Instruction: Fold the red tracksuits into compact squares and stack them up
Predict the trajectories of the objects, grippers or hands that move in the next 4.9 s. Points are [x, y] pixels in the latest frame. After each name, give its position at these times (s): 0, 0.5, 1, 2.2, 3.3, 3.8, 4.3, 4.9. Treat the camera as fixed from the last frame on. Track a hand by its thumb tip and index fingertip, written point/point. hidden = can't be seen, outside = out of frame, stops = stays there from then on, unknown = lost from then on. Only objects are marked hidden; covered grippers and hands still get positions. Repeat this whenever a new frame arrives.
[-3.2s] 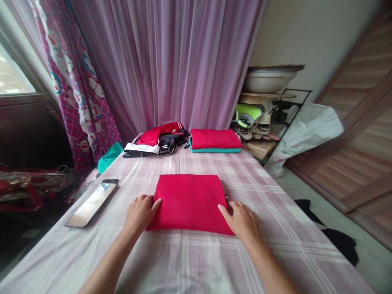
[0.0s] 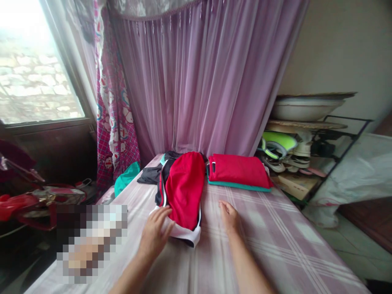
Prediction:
red, white and black track jacket: [183, 194] [184, 196] [195, 201] [227, 202] [239, 239] [236, 232] [227, 207] [226, 233]
left hand: [171, 223]/[171, 212] [163, 218]/[168, 213] [208, 271]/[211, 260] [186, 190]/[181, 183] [178, 210]/[170, 214] [176, 184]/[173, 189] [182, 201]/[185, 193] [182, 241]/[178, 240]
right hand: [222, 202]/[217, 202] [215, 215]/[213, 214] [212, 213]/[209, 209] [234, 244]/[224, 238] [263, 233]/[258, 228] [265, 209]/[260, 210] [258, 231]/[251, 226] outside

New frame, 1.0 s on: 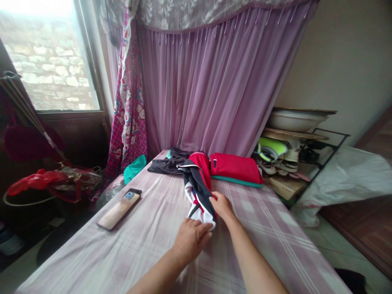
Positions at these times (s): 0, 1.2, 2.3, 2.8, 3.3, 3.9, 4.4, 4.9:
red, white and black track jacket: [199, 186] [223, 191] [230, 218] [229, 211] [223, 195] [221, 210] [218, 223] [207, 226]
left hand: [208, 232]/[210, 226] [191, 179]/[186, 174] [185, 192]/[178, 195] [187, 169]/[184, 173] [187, 187]/[189, 182] [188, 214]/[184, 214] [180, 186]/[175, 187] [145, 213]/[142, 211]
right hand: [212, 196]/[210, 194] [228, 220]/[220, 216] [251, 214]/[248, 211] [254, 195]/[250, 197] [247, 210]/[242, 208] [275, 260]/[277, 264] [253, 200]/[262, 199] [241, 199]/[245, 196]

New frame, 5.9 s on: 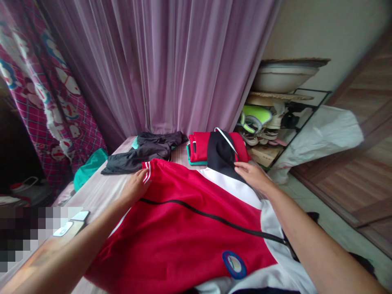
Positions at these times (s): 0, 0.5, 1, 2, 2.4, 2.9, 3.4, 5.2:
red, white and black track jacket: [196, 225] [196, 224] [191, 232] [185, 224] [189, 219] [185, 242] [192, 254] [188, 242]
left hand: [149, 179]/[148, 170] [129, 210]/[123, 214] [110, 229]/[106, 229] [160, 187]/[160, 178] [159, 233]/[160, 229] outside [178, 233]/[173, 229] outside/[133, 271]
right hand: [234, 167]/[232, 163] [250, 195]/[251, 194] [248, 180]/[248, 175] [220, 175]/[221, 165] [262, 198]/[257, 194] [268, 227]/[258, 216] [205, 290]/[204, 254] [283, 241]/[279, 235]

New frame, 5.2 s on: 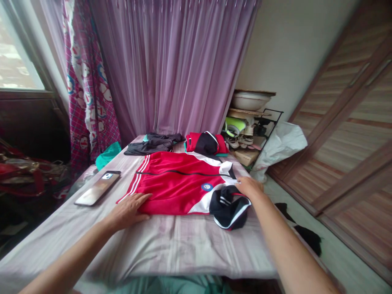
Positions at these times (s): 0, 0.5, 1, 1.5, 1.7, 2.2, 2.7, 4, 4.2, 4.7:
red, white and black track jacket: [184, 184] [185, 184] [187, 187] [181, 192] [180, 185] [186, 183] [189, 182] stops
left hand: [149, 214]/[152, 196] [140, 205]/[145, 201] [143, 168]/[145, 169] [157, 156]/[156, 155] [158, 144]/[154, 146] [140, 170]/[139, 169] [139, 180]/[138, 187] [143, 190]/[137, 183] [151, 181]/[150, 177] [166, 185]/[166, 179]
right hand: [236, 184]/[236, 185] [235, 185]/[235, 180] [229, 169]/[228, 165] [212, 161]/[214, 162] [216, 153]/[218, 153] [230, 174]/[231, 174] [234, 172]/[235, 172] [227, 200]/[236, 206] [205, 181]/[207, 182] [219, 185]/[223, 180]

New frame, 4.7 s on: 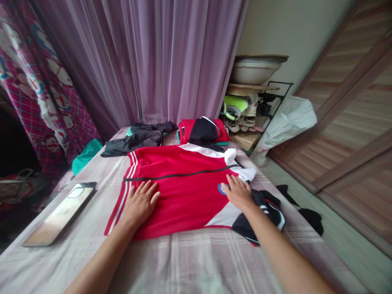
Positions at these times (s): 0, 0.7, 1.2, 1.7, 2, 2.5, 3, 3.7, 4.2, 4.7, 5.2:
left hand: [156, 194]/[156, 184] [153, 194]/[155, 185] [152, 194]/[154, 186] [153, 194]/[154, 186] [153, 194]/[154, 186] [153, 193]/[154, 186] [153, 193]/[154, 185] [153, 194]/[155, 186] [153, 194]/[155, 185] [155, 195]/[156, 186] [127, 190]/[129, 186]
right hand: [222, 184]/[225, 176] [217, 185]/[216, 178] [245, 180]/[248, 187] [257, 183]/[253, 181] [255, 181]/[256, 183] [248, 197]/[255, 206] [262, 207]/[263, 208] [263, 204]/[259, 193] [219, 189]/[217, 177] [220, 181]/[222, 171] [229, 182]/[230, 175]

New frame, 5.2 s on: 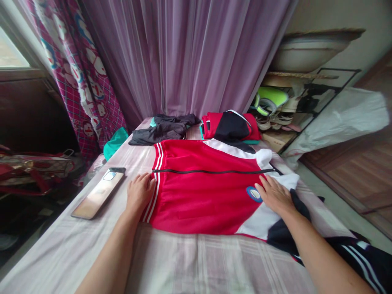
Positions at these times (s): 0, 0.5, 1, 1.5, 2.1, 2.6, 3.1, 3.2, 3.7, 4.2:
red, white and black track jacket: [211, 185] [213, 187] [216, 186] [212, 182] [203, 182] [207, 186] [205, 186] [205, 186] [205, 186] [211, 188]
left hand: [153, 179]/[153, 175] [153, 180]/[152, 174] [155, 182]/[153, 175] [156, 183]/[153, 185] [141, 181]/[139, 183] [175, 192]/[176, 181] [180, 194]/[178, 180] [179, 192]/[178, 179] [176, 188]/[178, 177] [138, 188]/[140, 182]
right hand: [258, 185]/[259, 177] [258, 160]/[270, 159] [263, 156]/[271, 155] [190, 141]/[187, 137] [180, 142]/[176, 138] [206, 139]/[205, 139] [201, 157]/[199, 150] [202, 170]/[199, 160] [240, 190]/[239, 178] [255, 188]/[255, 180]

